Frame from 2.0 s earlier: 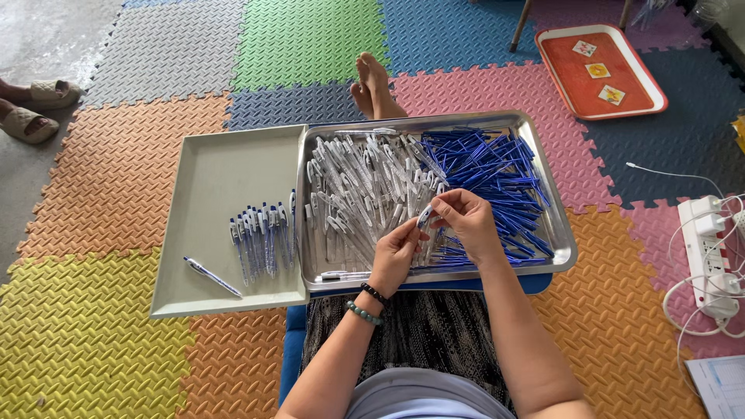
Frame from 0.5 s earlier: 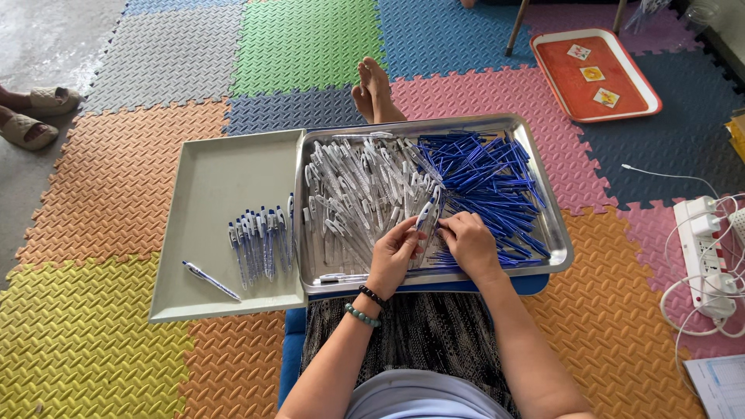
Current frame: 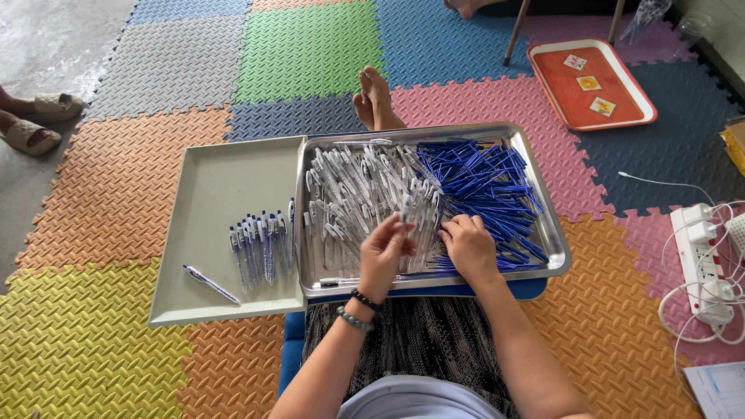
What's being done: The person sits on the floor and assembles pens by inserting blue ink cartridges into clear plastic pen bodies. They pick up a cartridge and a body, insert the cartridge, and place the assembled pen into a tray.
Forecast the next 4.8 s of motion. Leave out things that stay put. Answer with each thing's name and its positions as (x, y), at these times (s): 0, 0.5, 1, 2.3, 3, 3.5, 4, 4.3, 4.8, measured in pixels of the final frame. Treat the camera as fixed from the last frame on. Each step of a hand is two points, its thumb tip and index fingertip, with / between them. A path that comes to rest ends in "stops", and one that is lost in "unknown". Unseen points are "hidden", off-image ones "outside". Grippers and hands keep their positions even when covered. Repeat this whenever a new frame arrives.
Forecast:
assembled clear pen with blue tip: (403, 221) (256, 220) (270, 241) stops
clear plastic pen body: hidden hidden hidden hidden hidden hidden (420, 215) (429, 209) (431, 183)
left hand: (401, 230)/(402, 215) (266, 232)/(256, 219) (371, 221)/(363, 202) (393, 230)/(395, 215) (412, 224)/(425, 210) (410, 226)/(428, 212) (416, 221)/(424, 212) (402, 220)/(405, 210) (415, 183)/(409, 168)
right hand: (440, 233)/(443, 227) (446, 234)/(452, 229) (446, 228)/(450, 224) (442, 234)/(441, 229) (454, 217)/(452, 207) (436, 206)/(442, 201) (427, 215)/(434, 205) (458, 199)/(464, 195) (471, 188)/(479, 187)

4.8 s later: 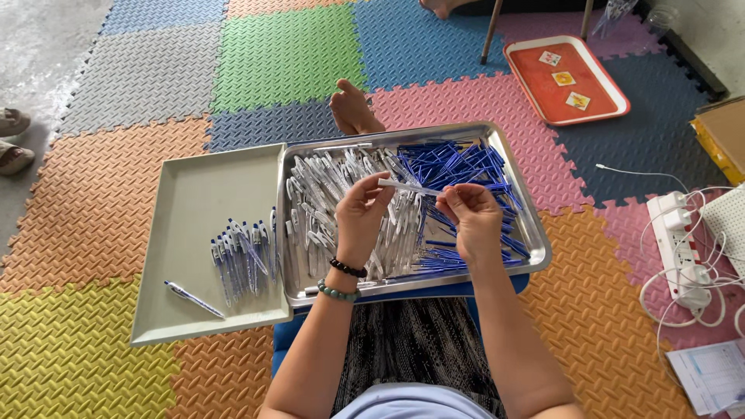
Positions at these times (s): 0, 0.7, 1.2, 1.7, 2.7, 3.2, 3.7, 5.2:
clear plastic pen body: (410, 187) (385, 204) (408, 208) (404, 209) (397, 218) (379, 215) stops
left hand: (393, 188)/(387, 174) (390, 207)/(388, 196) (405, 216)/(406, 204) (400, 219)/(402, 208) (392, 225)/(395, 220) (376, 219)/(382, 215) (376, 220)/(381, 214) (383, 222)/(386, 219)
right hand: (449, 190)/(457, 189) (440, 172)/(447, 167) (426, 172)/(430, 170) (412, 185)/(418, 183) (407, 199)/(407, 203) (443, 212)/(446, 201) (444, 211)/(446, 211) (391, 241)/(381, 237)

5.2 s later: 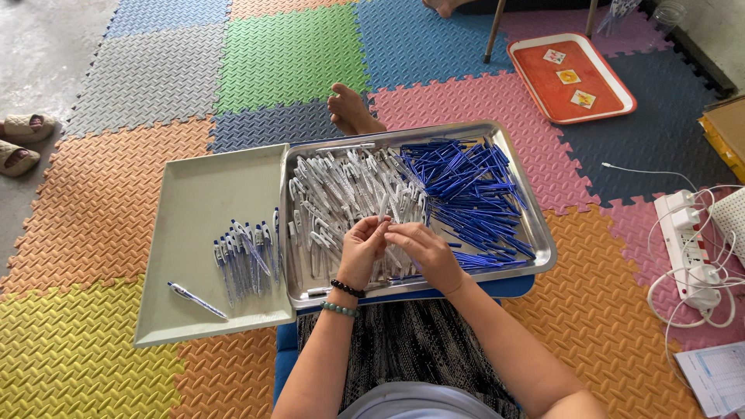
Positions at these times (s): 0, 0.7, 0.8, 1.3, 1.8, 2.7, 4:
clear plastic pen body: (382, 215) (386, 215) (392, 214) (399, 217) stops
thin blue ink cartridge: (440, 243) (419, 206) (423, 203) (425, 188) (420, 193) (403, 207) hidden
right hand: (394, 241)/(384, 237) (400, 219)/(401, 215) (405, 209)/(407, 206) (412, 198)/(415, 193) (410, 202)/(412, 195) (408, 198)/(404, 190) (449, 232)/(448, 226)

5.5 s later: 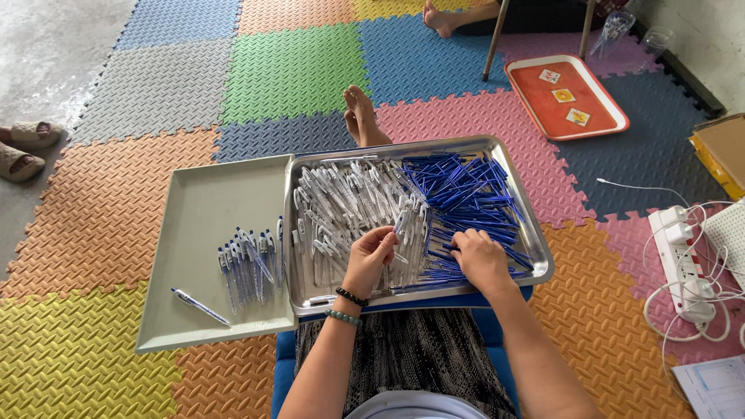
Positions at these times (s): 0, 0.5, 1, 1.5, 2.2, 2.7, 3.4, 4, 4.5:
short blue pen insert: hidden (453, 246) (415, 226) (404, 237) (417, 196) (412, 195) (418, 198) (413, 211) (412, 214)
right hand: (455, 252)/(455, 246) (454, 252)/(453, 247) (412, 228)/(413, 220) (401, 245)/(401, 234) (411, 208)/(424, 183) (406, 209)/(418, 182) (411, 209)/(424, 184) (417, 204)/(417, 196) (418, 204)/(416, 198)

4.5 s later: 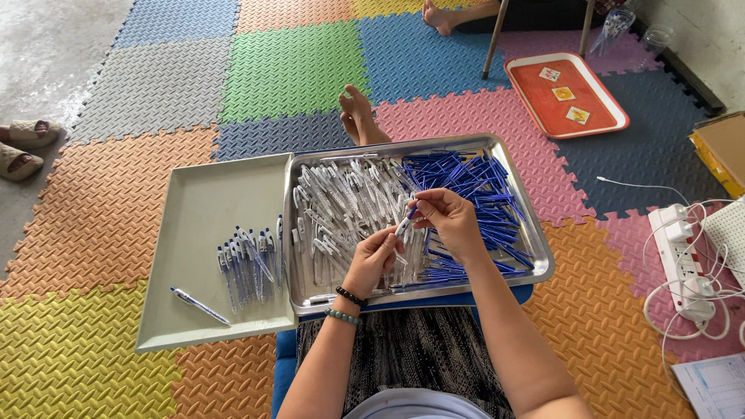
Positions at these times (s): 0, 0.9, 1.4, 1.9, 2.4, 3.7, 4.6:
clear plastic pen body: (403, 226) (402, 226) (404, 225) (402, 225) (401, 229) (402, 226) (295, 223)
left hand: (391, 235)/(402, 225) (391, 235)/(401, 227) (394, 236)/(402, 227) (394, 236)/(401, 226) (392, 235)/(400, 226) (394, 235)/(400, 225) (304, 219)/(296, 207)
right hand: (419, 202)/(417, 196) (418, 202)/(419, 197) (423, 196)/(427, 194) (410, 211)/(412, 205) (408, 214)/(409, 212) (417, 219)/(420, 217) (430, 244)/(432, 241)

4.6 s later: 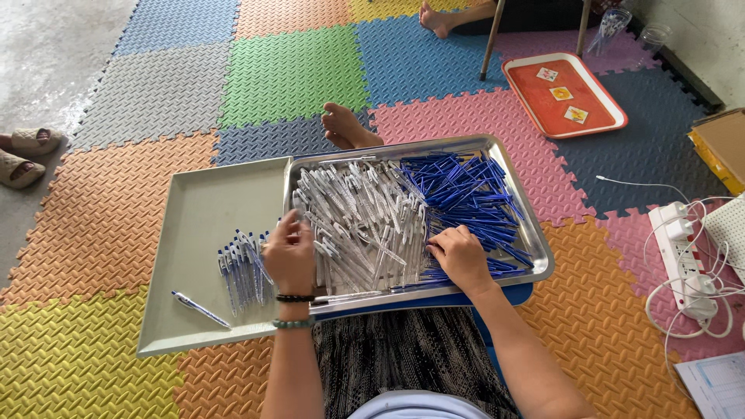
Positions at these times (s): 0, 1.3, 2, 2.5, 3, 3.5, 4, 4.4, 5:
clear plastic pen body: (293, 227) (268, 250) stops
left hand: (303, 223)/(295, 211) (359, 237)/(360, 220) (378, 229)/(370, 221) (377, 227)/(369, 220) (373, 224)/(365, 219) (368, 221)/(361, 220) (370, 221)/(362, 213) stops
right hand: (429, 246)/(431, 244) (438, 246)/(443, 244) (442, 237)/(443, 231) (455, 228)/(455, 221) (467, 231)/(469, 227) (475, 234)/(477, 232) (452, 238)/(453, 236) (462, 240)/(460, 238) (455, 237)/(457, 236)

